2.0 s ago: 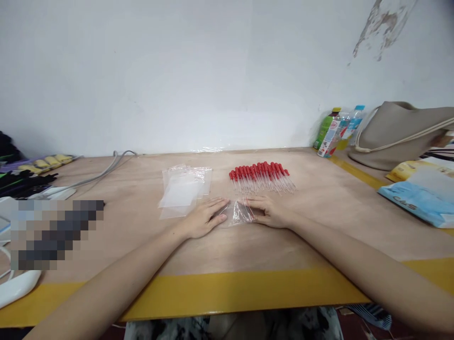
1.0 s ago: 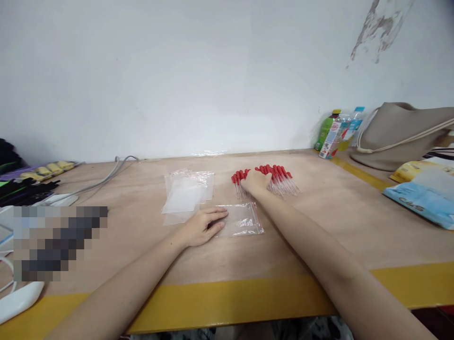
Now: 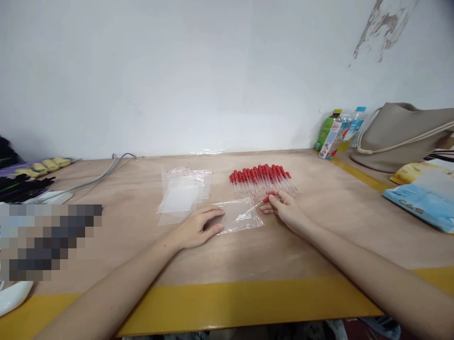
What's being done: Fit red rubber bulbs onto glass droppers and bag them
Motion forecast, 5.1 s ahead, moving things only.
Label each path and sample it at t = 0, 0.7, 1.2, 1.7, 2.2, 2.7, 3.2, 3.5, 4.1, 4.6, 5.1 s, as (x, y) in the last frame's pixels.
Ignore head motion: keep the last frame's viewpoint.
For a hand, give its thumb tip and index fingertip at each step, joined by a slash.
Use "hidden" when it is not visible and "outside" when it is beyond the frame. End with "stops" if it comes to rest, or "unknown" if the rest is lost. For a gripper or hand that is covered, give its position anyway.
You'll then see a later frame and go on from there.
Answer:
glass dropper with red bulb: (257, 206) (243, 217) (240, 221) stops
glass dropper with red bulb: hidden hidden hidden hidden (276, 193) (252, 212) (240, 219) stops
glass dropper with red bulb: hidden hidden hidden hidden hidden hidden hidden hidden (276, 194) (254, 207) (239, 215)
left hand: (221, 227)/(227, 214) (225, 231)/(232, 213) (225, 230)/(225, 222) (223, 226)/(225, 224) (223, 228)/(228, 216) (224, 228)/(230, 211) (224, 228)/(232, 213) unknown
right hand: (266, 196)/(266, 193) (252, 216)/(255, 218) (264, 187)/(263, 188) (256, 179)/(257, 176) (272, 189)/(283, 176) (262, 212)/(259, 207) (265, 198)/(265, 197) (267, 175)/(270, 178) (273, 189)/(286, 177) (261, 207)/(259, 202) (257, 206)/(256, 210)

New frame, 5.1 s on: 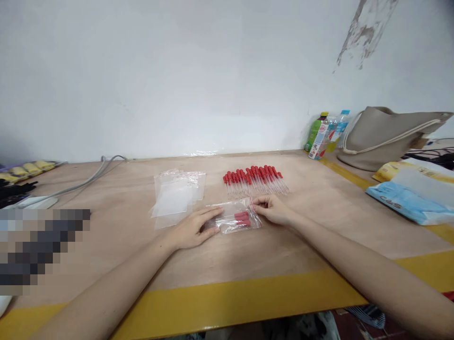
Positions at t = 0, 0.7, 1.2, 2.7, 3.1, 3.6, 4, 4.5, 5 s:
glass dropper with red bulb: hidden hidden hidden hidden hidden hidden (258, 174) (261, 199) (245, 207)
right hand: (251, 206)/(249, 210) (254, 177)/(255, 176) unknown

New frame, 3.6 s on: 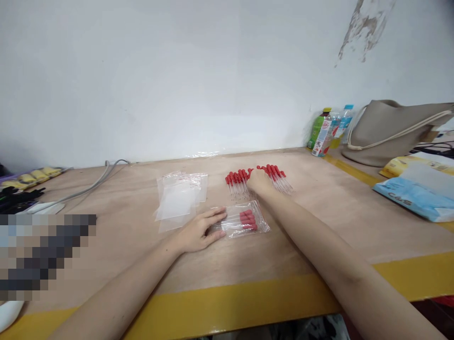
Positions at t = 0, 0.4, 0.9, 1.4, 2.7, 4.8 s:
glass dropper with red bulb: hidden (261, 173) (265, 199) (249, 208) (235, 210) hidden
left hand: (223, 234)/(229, 214) (223, 234)/(229, 214) (224, 234)/(230, 215) (224, 233)/(230, 210) (223, 233)/(230, 214) (183, 205)/(182, 204)
right hand: (251, 182)/(251, 178) (259, 174)/(261, 169) (266, 192)/(275, 190) (257, 207)/(263, 203) (252, 207)/(249, 208) unknown

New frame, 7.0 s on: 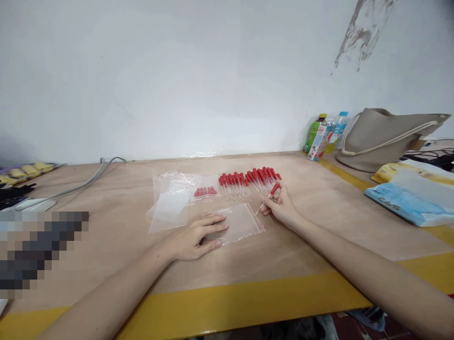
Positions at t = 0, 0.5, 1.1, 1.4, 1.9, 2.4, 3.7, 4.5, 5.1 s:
glass dropper with red bulb: (267, 199) (256, 210) (246, 213) (247, 218) (244, 222) (241, 231) stops
glass dropper with red bulb: hidden hidden hidden hidden hidden hidden (265, 182) (266, 205) (243, 226)
right hand: (261, 198)/(275, 182) (261, 199)/(265, 199) (251, 213)/(251, 212) (254, 224)/(253, 219) (258, 222)/(251, 223) (258, 205)/(264, 220) (264, 179)/(269, 164) (268, 201)/(274, 196) (255, 224)/(256, 222)

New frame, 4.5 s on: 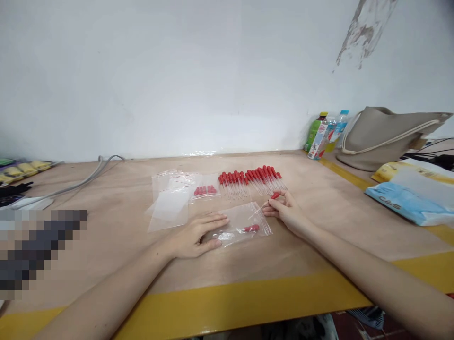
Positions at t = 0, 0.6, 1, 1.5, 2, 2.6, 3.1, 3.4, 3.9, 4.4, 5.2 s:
glass dropper with red bulb: (266, 204) (243, 225) (241, 227) (241, 227) (241, 227) (241, 227) hidden hidden hidden hidden hidden
glass dropper with red bulb: hidden hidden hidden hidden (272, 200) (251, 218) (243, 221) (238, 223) (239, 223) (239, 223) hidden
glass dropper with red bulb: hidden hidden hidden hidden hidden hidden hidden hidden hidden (265, 178) (263, 200)
right hand: (268, 200)/(274, 195) (255, 223)/(256, 221) (265, 196)/(264, 196) (265, 175)/(265, 176) (268, 197)/(278, 184) (259, 219)/(257, 215) (258, 218)/(256, 218) (256, 218)/(250, 213) (262, 182)/(264, 184) (260, 174)/(263, 180) (263, 195)/(269, 189)

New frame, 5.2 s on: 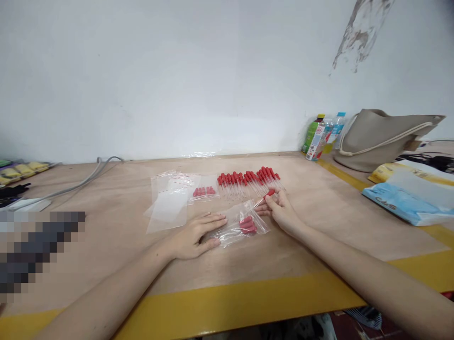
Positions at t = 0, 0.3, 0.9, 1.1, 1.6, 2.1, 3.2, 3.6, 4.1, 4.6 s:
glass dropper with red bulb: (262, 201) (246, 216) (236, 218) (234, 219) (234, 219) (234, 219) hidden hidden hidden hidden
glass dropper with red bulb: hidden hidden hidden hidden hidden (263, 178) (250, 211) (235, 217) (233, 218) hidden
right hand: (262, 196)/(267, 190) (256, 216)/(255, 210) (248, 210)/(250, 211) (249, 215)/(251, 218) (258, 183)/(257, 184) (261, 176)/(262, 180) (254, 213)/(255, 209) (252, 214)/(251, 212) (251, 212)/(251, 211) (248, 214)/(252, 216)

